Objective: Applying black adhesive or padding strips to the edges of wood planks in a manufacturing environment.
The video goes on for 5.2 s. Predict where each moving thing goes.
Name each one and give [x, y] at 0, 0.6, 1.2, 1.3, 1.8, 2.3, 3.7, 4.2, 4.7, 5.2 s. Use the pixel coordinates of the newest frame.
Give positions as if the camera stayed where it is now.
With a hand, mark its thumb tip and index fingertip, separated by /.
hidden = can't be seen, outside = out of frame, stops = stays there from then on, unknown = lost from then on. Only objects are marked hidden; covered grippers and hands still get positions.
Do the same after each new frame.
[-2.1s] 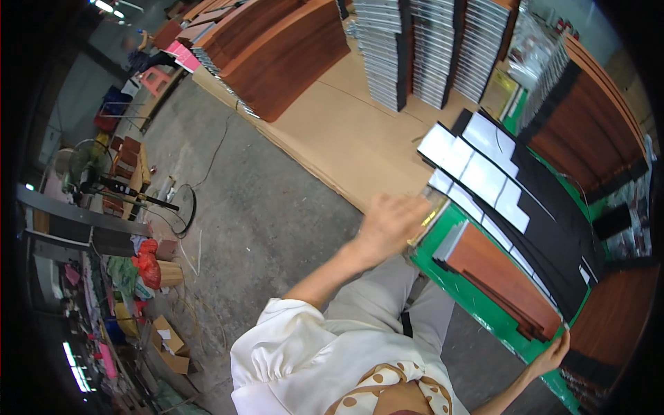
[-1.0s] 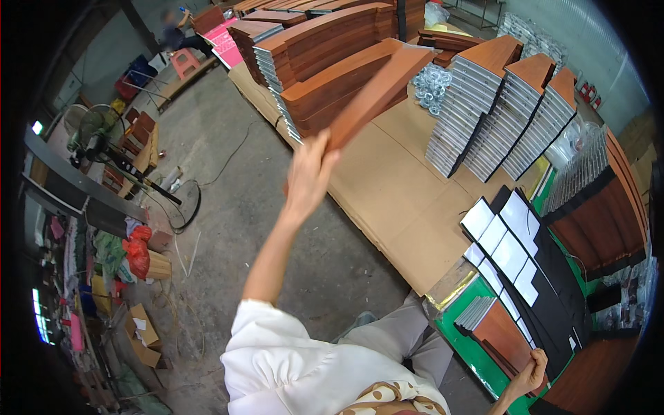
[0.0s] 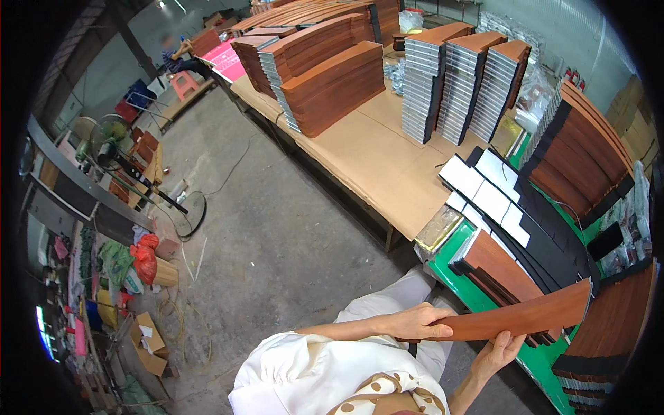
reddish-brown wood plank: [503, 322] [512, 316] [540, 334] [568, 332] [534, 284] [527, 281] stops
small black adhesive pad: hidden hidden hidden hidden hidden hidden [519, 189] [521, 185] [511, 239] [464, 292]
left hand: [453, 333]/[455, 321] [432, 312]/[456, 283] [450, 317]/[471, 311] [451, 312]/[473, 307] [476, 250]/[484, 226] [463, 250]/[469, 235] [500, 205]/[503, 192] [504, 188]/[506, 182] [511, 238]/[514, 226] [464, 286]/[467, 279]
right hand: [505, 334]/[521, 314] [535, 333]/[538, 328] [560, 341]/[562, 336] [576, 341]/[585, 331] [536, 293]/[538, 274] [524, 289]/[539, 262] [523, 192]/[523, 193] [528, 191]/[529, 189] [529, 251]/[534, 240] [499, 301]/[498, 291]

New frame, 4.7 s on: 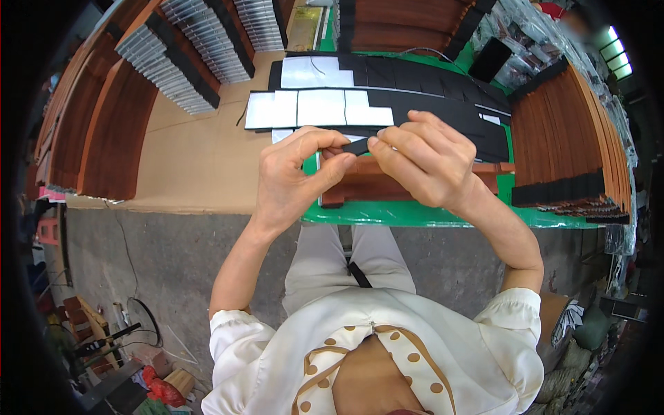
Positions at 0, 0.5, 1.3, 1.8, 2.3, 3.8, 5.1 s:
reddish-brown wood plank: [415, 178] [415, 178] [415, 178] [444, 174] [446, 174] [407, 178] [407, 178]
small black adhesive pad: [358, 146] [350, 248] [372, 237] [348, 166] [344, 166] stops
left hand: [348, 159]/[344, 143] [336, 247]/[330, 242] [330, 266]/[336, 266] [339, 180]/[333, 160] [340, 179]/[333, 162] [312, 128]/[319, 111] [415, 111]/[405, 105]
right hand: [385, 158]/[381, 144] [388, 237]/[379, 226] [387, 243]/[377, 227] [363, 176]/[360, 159] [358, 176]/[356, 159] [401, 105]/[395, 96] [446, 119]/[457, 124]

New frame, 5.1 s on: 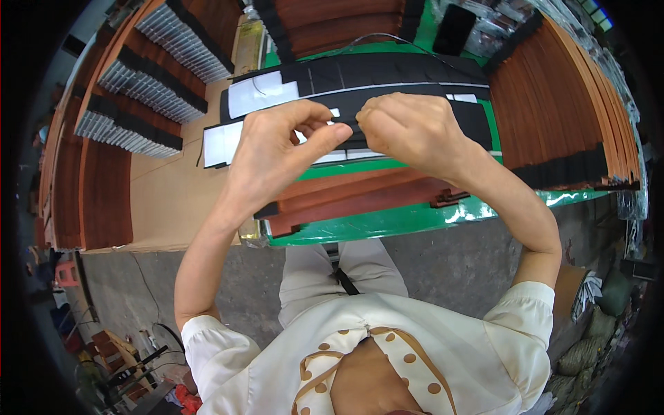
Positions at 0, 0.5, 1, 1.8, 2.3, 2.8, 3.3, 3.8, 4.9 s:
reddish-brown wood plank: [363, 184] [363, 184] [352, 183] [352, 183] [351, 183] [351, 183] [352, 183] [349, 184] [370, 175]
small black adhesive pad: [267, 211] [267, 211] [247, 209] [246, 210] [248, 209] [248, 209] [250, 207] [247, 212] [275, 210]
small black adhesive pad: [351, 124] [471, 158] [468, 152] [461, 152] [462, 152] [467, 153] [467, 152] [464, 151] [475, 173]
left hand: [327, 129]/[320, 121] [456, 169]/[455, 148] [454, 170]/[450, 151] [452, 165]/[450, 152] [456, 164]/[451, 151] [456, 163]/[451, 152] [456, 163]/[452, 152] [452, 163]/[457, 150] [256, 222]/[254, 207]
right hand: [371, 125]/[383, 128] [479, 172]/[478, 154] [481, 160]/[478, 146] [473, 159]/[468, 149] [472, 162]/[467, 148] [482, 160]/[478, 145] [480, 155]/[478, 144] [477, 153]/[474, 144] [491, 152]/[481, 146]

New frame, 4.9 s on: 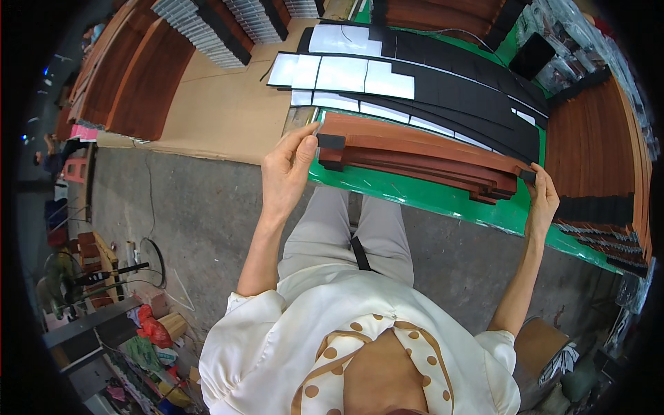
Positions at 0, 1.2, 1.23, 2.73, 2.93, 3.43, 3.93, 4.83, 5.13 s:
reddish-brown wood plank: [427, 148] [406, 139] [406, 139] [423, 141] [411, 140] [401, 151] [405, 149] [396, 147] [396, 148]
small black adhesive pad: [331, 141] [337, 163] [336, 163] [339, 111] stops
small black adhesive pad: [527, 174] hidden hidden [517, 166] [516, 166] [505, 164] stops
left hand: [315, 137]/[315, 128] [346, 164]/[341, 143] [345, 164]/[341, 143] [329, 119]/[328, 103] [329, 119]/[330, 102] [334, 120]/[334, 104] stops
right hand: [539, 171]/[531, 164] [405, 174]/[392, 163] [403, 174]/[390, 164] [529, 156]/[531, 147] [426, 129]/[424, 114] [355, 123]/[358, 112] [357, 126]/[356, 106] [349, 124]/[352, 110] [351, 124]/[353, 112]

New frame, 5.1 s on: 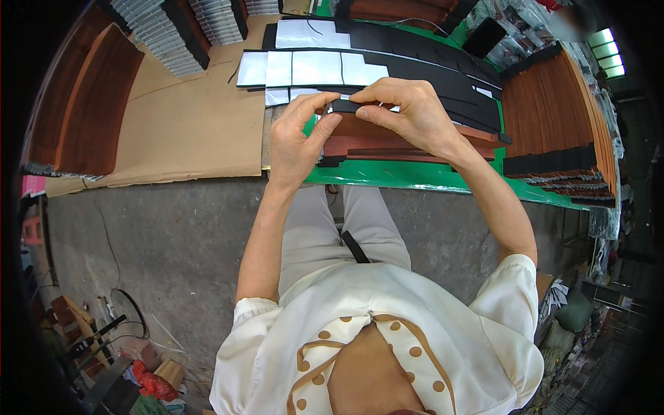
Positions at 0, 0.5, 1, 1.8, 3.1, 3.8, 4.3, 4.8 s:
reddish-brown wood plank: [407, 134] [406, 135] [403, 132] [402, 131] [404, 131] [404, 130] [406, 133] [439, 131]
right hand: [360, 115]/[358, 103] [360, 113]/[357, 100] [367, 102]/[364, 88] [363, 111]/[361, 98] [359, 109]/[359, 98] [366, 106]/[361, 94] [360, 109]/[358, 96] [358, 117]/[355, 104]

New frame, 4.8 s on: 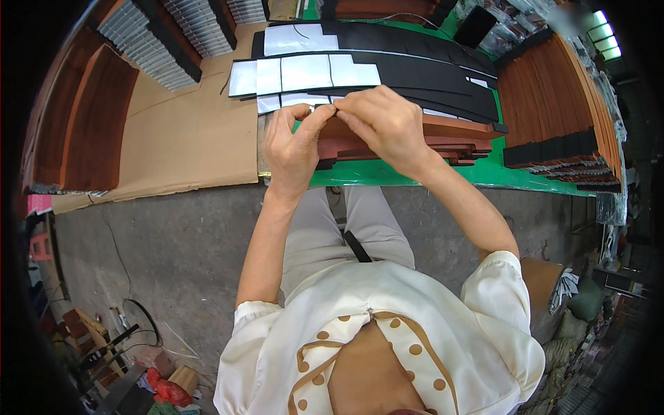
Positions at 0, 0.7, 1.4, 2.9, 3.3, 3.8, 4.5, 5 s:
reddish-brown wood plank: [425, 128] [415, 127] [394, 130] [401, 131] stops
reddish-brown wood plank: [76, 112] [76, 112] [76, 112] [198, 96] [394, 56] [410, 126] [407, 151] [407, 151]
small black adhesive pad: [334, 109] [309, 114] [322, 165] hidden [335, 164] hidden hidden hidden
small black adhesive pad: hidden hidden hidden hidden hidden hidden [359, 64] [375, 46]
left hand: [321, 122]/[330, 108] [303, 124]/[310, 101] [313, 167]/[306, 135] [273, 196]/[263, 163] [311, 150]/[302, 124] [306, 135]/[301, 119] [346, 98]/[355, 85] [347, 97]/[352, 86]
right hand: [345, 119]/[342, 107] [501, 122]/[501, 123] [491, 145]/[490, 133] [284, 155]/[271, 128] [475, 126]/[472, 104] [458, 133]/[456, 118] [368, 70]/[367, 66] [379, 43]/[379, 48]

